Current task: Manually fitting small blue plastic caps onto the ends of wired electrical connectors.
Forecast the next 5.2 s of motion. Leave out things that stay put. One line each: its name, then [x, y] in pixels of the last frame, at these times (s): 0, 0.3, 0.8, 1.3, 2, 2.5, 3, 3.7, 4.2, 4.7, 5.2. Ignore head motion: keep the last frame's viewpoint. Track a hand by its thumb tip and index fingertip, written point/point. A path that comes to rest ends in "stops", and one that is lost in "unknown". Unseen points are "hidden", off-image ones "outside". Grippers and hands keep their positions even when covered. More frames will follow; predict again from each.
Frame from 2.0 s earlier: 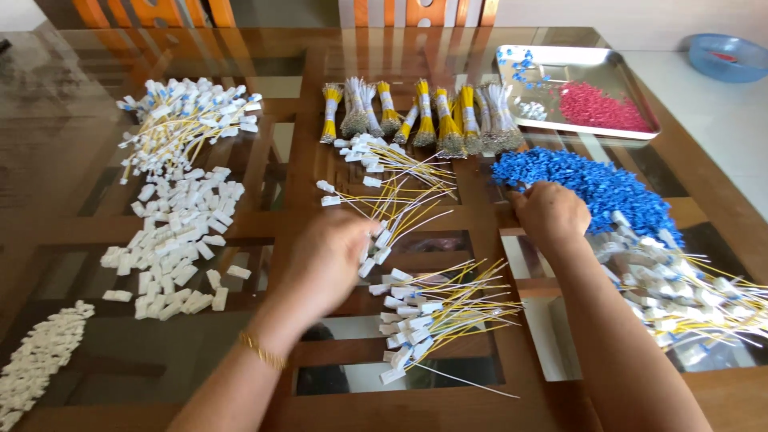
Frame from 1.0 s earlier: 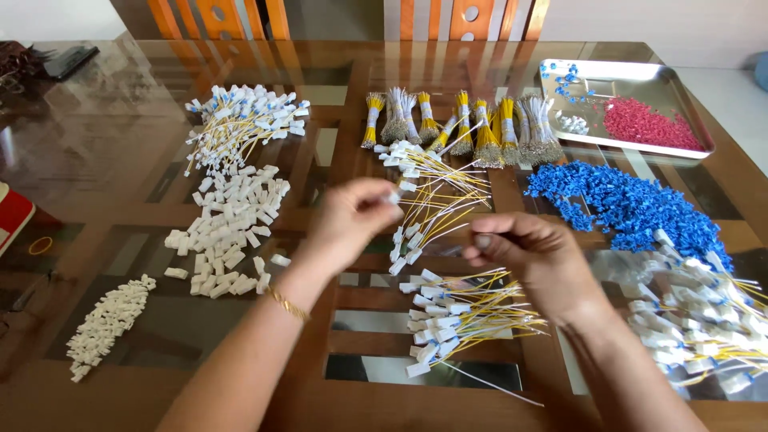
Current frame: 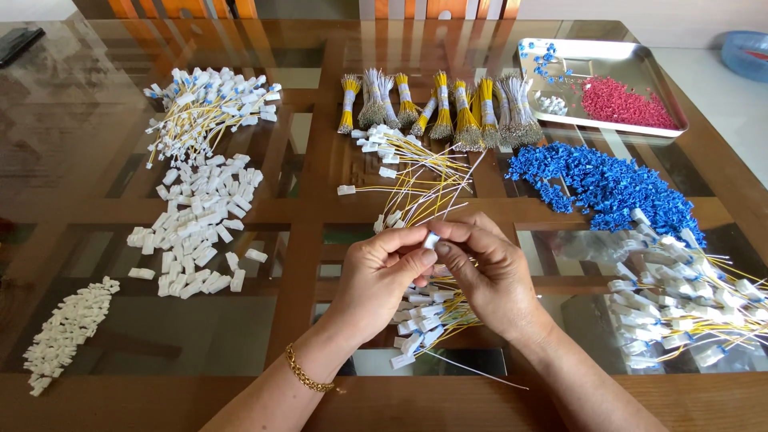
white connector with yellow and white wires: [431, 241] [427, 242] [419, 259] [419, 259] [419, 259] hidden hidden hidden hidden hidden hidden
white connector with yellow and white wires: hidden hidden hidden hidden [408, 202] [428, 231] [430, 239] [422, 258] [421, 257] [421, 257] hidden
white connector with yellow and white wires: [346, 190] [346, 190] [346, 190] [346, 190] [346, 190] [346, 190] [346, 190] [346, 190] [352, 190] [347, 183] [427, 230]
left hand: [432, 254]/[433, 232] [428, 252]/[429, 233] [407, 236]/[417, 220] [381, 178]/[384, 165] [406, 199]/[417, 195] [428, 242]/[435, 221] [434, 247]/[440, 223] [422, 256]/[440, 246] [358, 198]/[358, 174] [349, 191]/[346, 182] [438, 245]/[432, 221]
right hand: [434, 248]/[430, 229] [436, 247]/[430, 227] [517, 200]/[527, 178] [508, 180]/[514, 176] [450, 222]/[453, 213] [438, 231]/[437, 224] [438, 235]/[435, 228] [530, 186]/[527, 176] [527, 189]/[521, 186] [526, 202]/[517, 197] [437, 238]/[438, 232]

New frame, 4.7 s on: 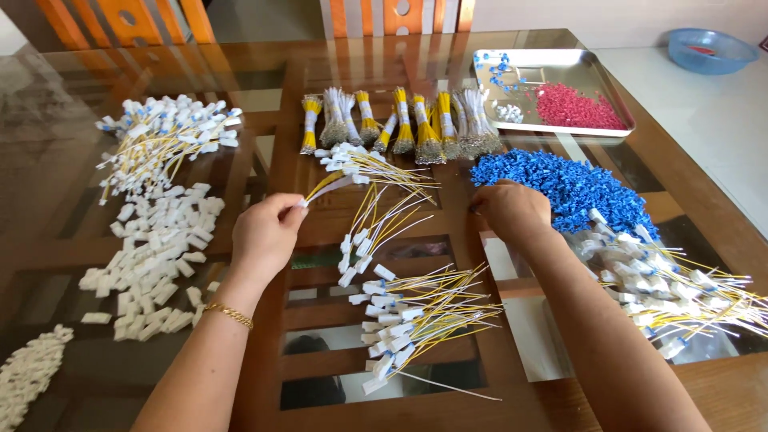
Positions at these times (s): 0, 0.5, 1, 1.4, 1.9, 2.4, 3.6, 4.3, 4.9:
white connector with yellow and white wires: [302, 204] [380, 248] [381, 255] [375, 254] [375, 264] [374, 273] hidden hidden hidden
white connector with yellow and white wires: hidden hidden hidden hidden hidden [336, 242] [368, 250] [379, 265] [382, 260]
left hand: [303, 213]/[301, 204] [389, 263]/[383, 238] [384, 269]/[382, 250] [380, 266]/[377, 247] [395, 286]/[401, 274] [337, 253]/[325, 235] [370, 265]/[368, 236] [388, 276]/[386, 255] [384, 273]/[383, 251]
right hand: [483, 207]/[475, 203] [386, 256]/[387, 250] [385, 263]/[378, 256] [381, 272]/[374, 262] [492, 188]/[481, 180] [473, 180]/[477, 179] [411, 249]/[399, 233] [386, 263]/[383, 254] [391, 265]/[383, 247]

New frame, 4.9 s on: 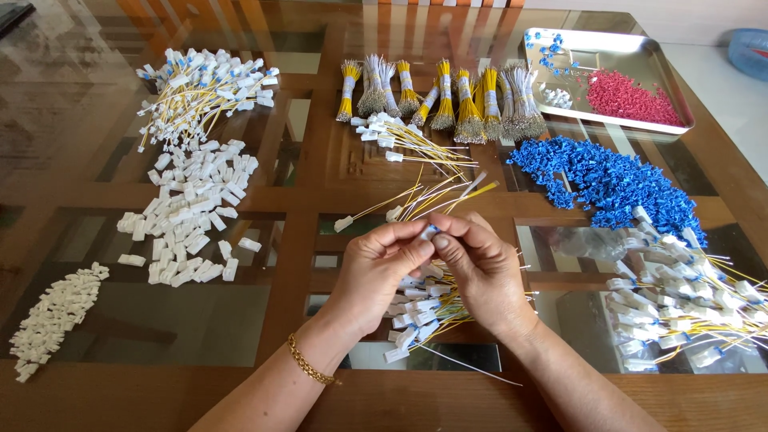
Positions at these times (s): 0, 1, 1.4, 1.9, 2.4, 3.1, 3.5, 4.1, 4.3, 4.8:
white connector with yellow and white wires: [427, 233] [427, 254] [427, 254] [427, 254] hidden hidden hidden hidden hidden hidden
white connector with yellow and white wires: [343, 223] [353, 227] [356, 229] [368, 202] [424, 237] [423, 236] [435, 252] stops
white connector with yellow and white wires: hidden hidden hidden hidden hidden hidden [396, 229] [396, 229] [396, 229] [380, 217]
left hand: [430, 245]/[429, 224] [381, 228]/[388, 210] [355, 227]/[345, 220] [375, 215]/[366, 201] [439, 248]/[435, 230] [429, 247]/[426, 233] [437, 282]/[437, 257] [401, 245]/[388, 226] [396, 253]/[381, 237] [374, 225]/[370, 222]
right hand: [439, 238]/[433, 220] [524, 173]/[512, 167] [508, 166]/[515, 166] [446, 227]/[443, 221] [439, 233]/[435, 228] [437, 248]/[425, 229] [548, 164]/[542, 157] [523, 171]/[516, 166] [506, 168]/[510, 164] [516, 165]/[516, 160]

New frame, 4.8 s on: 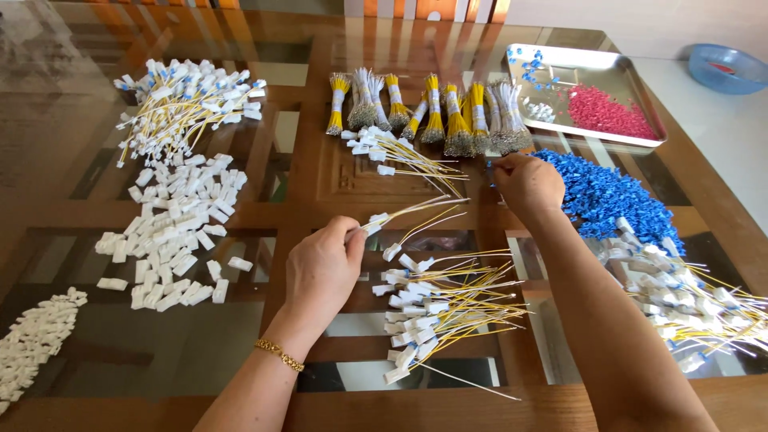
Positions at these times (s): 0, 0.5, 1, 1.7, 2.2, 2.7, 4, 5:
white connector with yellow and white wires: [367, 229] [363, 223] [367, 215] [412, 244] [409, 247] [407, 243] [409, 268] hidden
white connector with yellow and white wires: [391, 252] [391, 252] [391, 252] hidden hidden hidden [386, 247] [406, 247]
left hand: [361, 237]/[357, 234] [358, 226]/[362, 215] [367, 223]/[359, 201] [416, 259]/[413, 234] [417, 258]/[414, 236] [409, 254]/[406, 233] [386, 255]/[381, 238] [416, 259]/[408, 242]
right hand: [498, 175]/[498, 169] [509, 193]/[507, 189] [463, 222]/[453, 202] [423, 241]/[419, 236] [424, 241]/[420, 236] [414, 253]/[406, 230] [469, 197]/[469, 190] [417, 241]/[418, 232]

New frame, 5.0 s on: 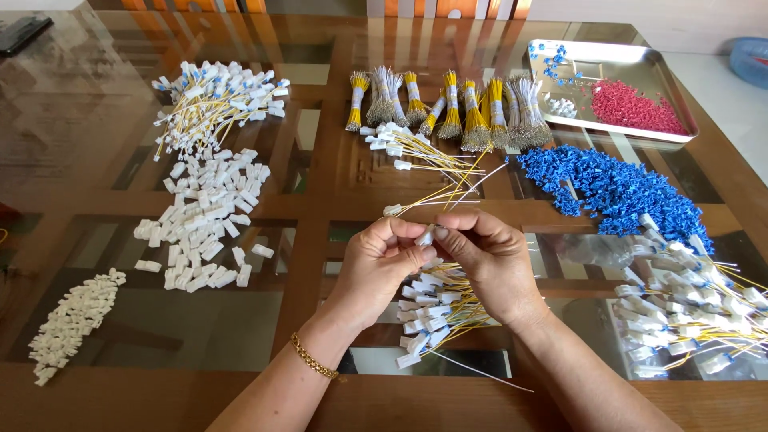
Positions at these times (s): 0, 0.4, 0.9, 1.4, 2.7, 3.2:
white connector with yellow and white wires: [425, 238] [422, 233] [421, 235] [420, 253] hidden hidden
white connector with yellow and white wires: [391, 212] [391, 212] [391, 212] [391, 212] [372, 200] [368, 203]
left hand: [435, 249]/[427, 234] [430, 245]/[425, 229] [425, 247]/[420, 229] [431, 266]/[432, 235] [385, 216]/[380, 195] [379, 218]/[379, 201]
right hand: [436, 232]/[437, 224] [438, 234]/[435, 221] [433, 248]/[426, 222] [526, 165]/[521, 157] [497, 162]/[490, 153] [491, 160]/[479, 157]

